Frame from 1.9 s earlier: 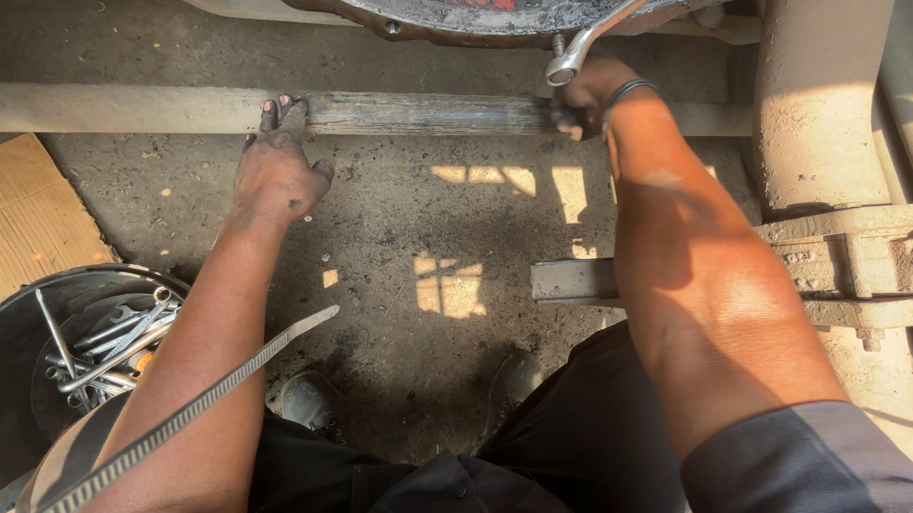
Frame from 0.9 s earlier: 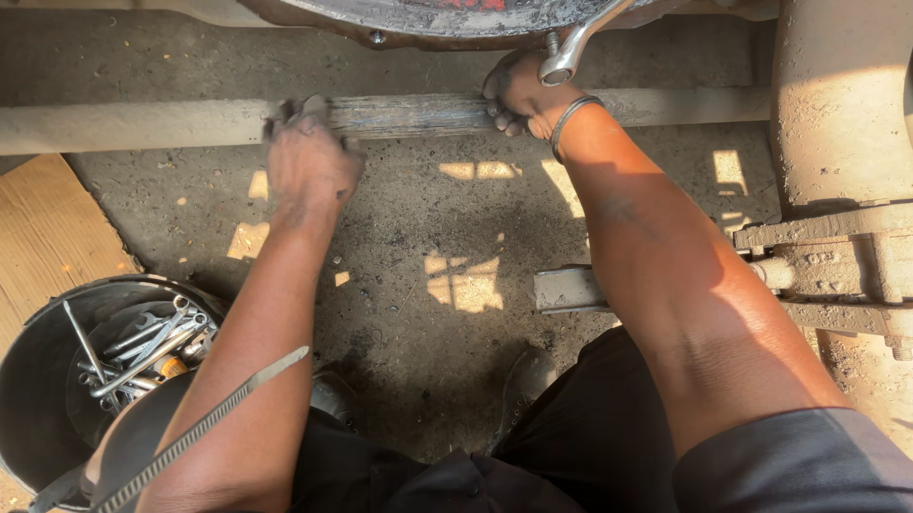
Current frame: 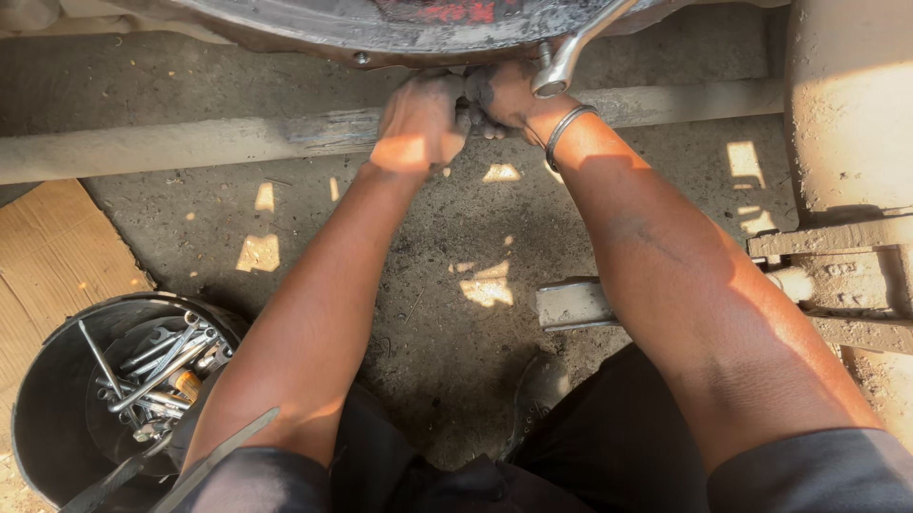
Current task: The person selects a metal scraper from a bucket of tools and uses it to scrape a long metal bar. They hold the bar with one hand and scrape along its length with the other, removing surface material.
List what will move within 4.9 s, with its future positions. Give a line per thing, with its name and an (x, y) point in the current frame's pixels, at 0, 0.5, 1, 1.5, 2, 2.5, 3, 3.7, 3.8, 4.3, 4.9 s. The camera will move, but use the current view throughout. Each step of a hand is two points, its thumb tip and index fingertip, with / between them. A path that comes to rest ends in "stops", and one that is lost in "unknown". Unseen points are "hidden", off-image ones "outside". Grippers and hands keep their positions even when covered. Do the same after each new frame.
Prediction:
flat metal scraper blade: hidden hidden hidden hidden hidden hidden hidden hidden (225, 110) (224, 132) (104, 164)
left hand: (447, 115)/(454, 95) (456, 76)/(448, 75) (423, 104)/(416, 98) (363, 98)/(363, 90) (418, 117)/(423, 107) (311, 104)/(307, 103) (326, 120)/(331, 122) (238, 109)/(232, 121) (223, 108)/(218, 121) (201, 151)/(204, 155) (130, 182)/(141, 174)
right hand: (477, 81)/(471, 96) (512, 59)/(517, 46) (498, 61)/(509, 45) (480, 57)/(495, 42) (470, 70)/(486, 61) (470, 64)/(490, 54) (464, 83)/(493, 69) (469, 84)/(492, 69) (468, 86)/(488, 69) (459, 103)/(478, 85) (466, 132)/(481, 105)

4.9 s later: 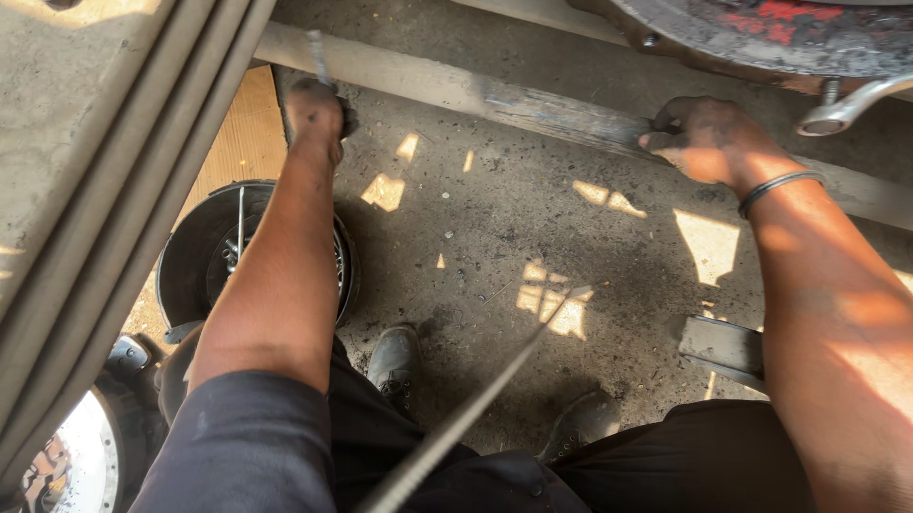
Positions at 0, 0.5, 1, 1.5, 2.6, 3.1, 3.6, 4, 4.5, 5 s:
flat metal scraper blade: (318, 63) (293, 40) (306, 54) (332, 47) (339, 50) (384, 58) (385, 57) (371, 54) (364, 50) (382, 53)
left hand: (329, 86)/(340, 82) (291, 46)/(300, 59) (313, 45)/(318, 55) (340, 59)/(337, 66) (354, 66)/(355, 74) (381, 72)/(381, 84) (378, 77)/(380, 83) (368, 71)/(365, 77) (358, 61)/(356, 71) (373, 69)/(369, 79)

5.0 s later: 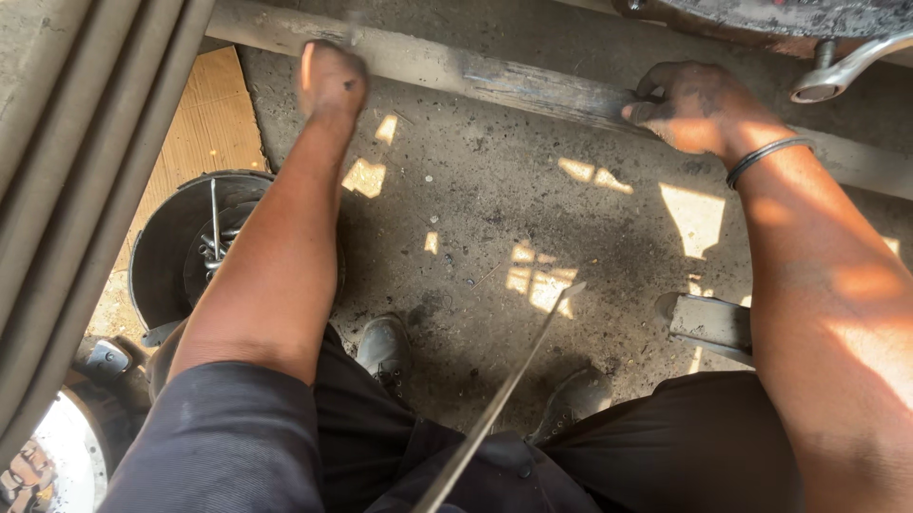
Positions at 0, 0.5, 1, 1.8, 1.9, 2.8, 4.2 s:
flat metal scraper blade: (351, 34) (342, 32) (371, 38) (372, 34) (356, 31) (402, 41) (483, 75)
left hand: (342, 51)/(339, 62) (340, 57)/(345, 67) (358, 69)/(361, 73) (375, 55)/(367, 62) (363, 58)/(357, 61) (389, 45)/(385, 53) (462, 85)/(459, 85)

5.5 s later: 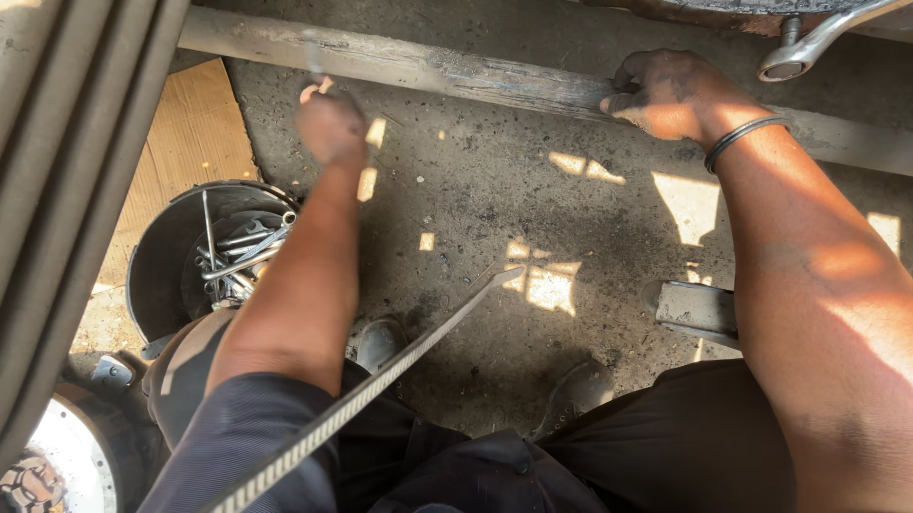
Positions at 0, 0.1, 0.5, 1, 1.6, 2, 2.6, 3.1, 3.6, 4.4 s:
flat metal scraper blade: (312, 61) (304, 57) (369, 32) (321, 43) (323, 36) (326, 38) (317, 41) (329, 41) (319, 47) (339, 46)
left hand: (331, 75)/(331, 79) (321, 72)/(320, 72) (362, 46)/(362, 59) (317, 53)/(316, 70) (323, 55)/(325, 67) (315, 78)/(316, 82) (299, 63)/(297, 70) (305, 61)/(303, 68) (302, 71)/(300, 81) (311, 77)/(311, 77)

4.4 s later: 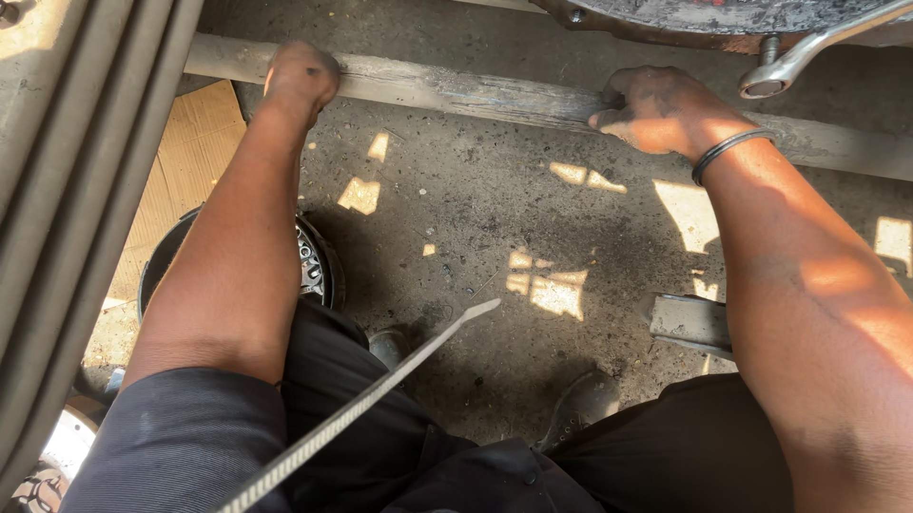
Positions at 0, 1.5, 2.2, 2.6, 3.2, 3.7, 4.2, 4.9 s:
flat metal scraper blade: (337, 57) (363, 61) (367, 51) (377, 57) (401, 62) (400, 64) (307, 75) (366, 80)
left hand: (310, 88)/(310, 88) (341, 79)/(358, 84) (371, 59)/(361, 79) (385, 65)/(372, 91) (402, 81)/(401, 95) (405, 79)/(402, 94) (316, 72)/(322, 92) (382, 94)/(388, 105)
right hand: (594, 126)/(613, 104) (592, 131)/(618, 103) (591, 141)/(609, 99) (587, 145)/(605, 108) (582, 141)/(601, 102) (583, 140)/(600, 103) stops

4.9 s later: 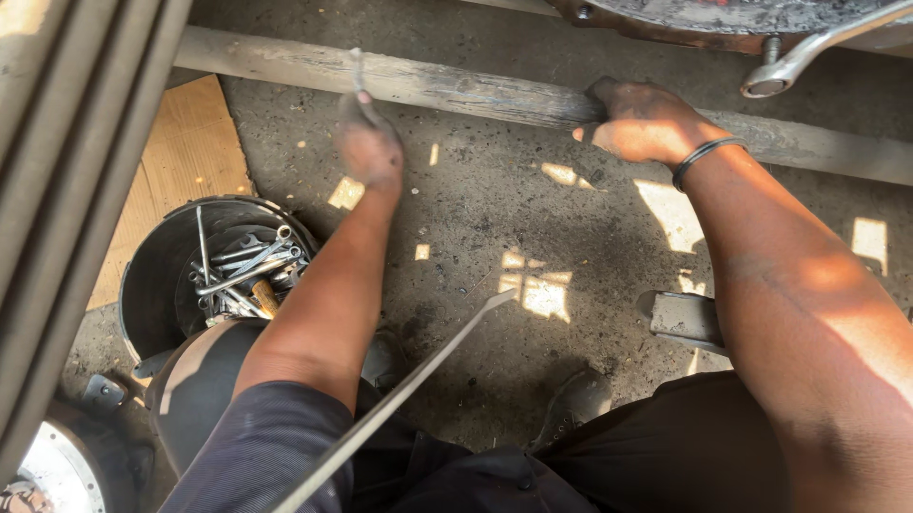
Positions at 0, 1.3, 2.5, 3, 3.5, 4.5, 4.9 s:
flat metal scraper blade: (358, 76) (463, 74) (462, 81) (497, 93) (376, 85) (431, 91) (512, 108)
left hand: (374, 90)/(380, 101) (455, 91)/(453, 120) (450, 95)/(457, 119) (473, 117)/(484, 119) (387, 94)/(405, 103) (439, 95)/(449, 98) (499, 121)/(505, 121)
right hand: (579, 135)/(595, 94) (581, 129)/(599, 95) (588, 124)/(604, 82) (584, 124)/(601, 81) (590, 123)/(606, 82) (592, 124)/(606, 85) (601, 116)/(616, 85)

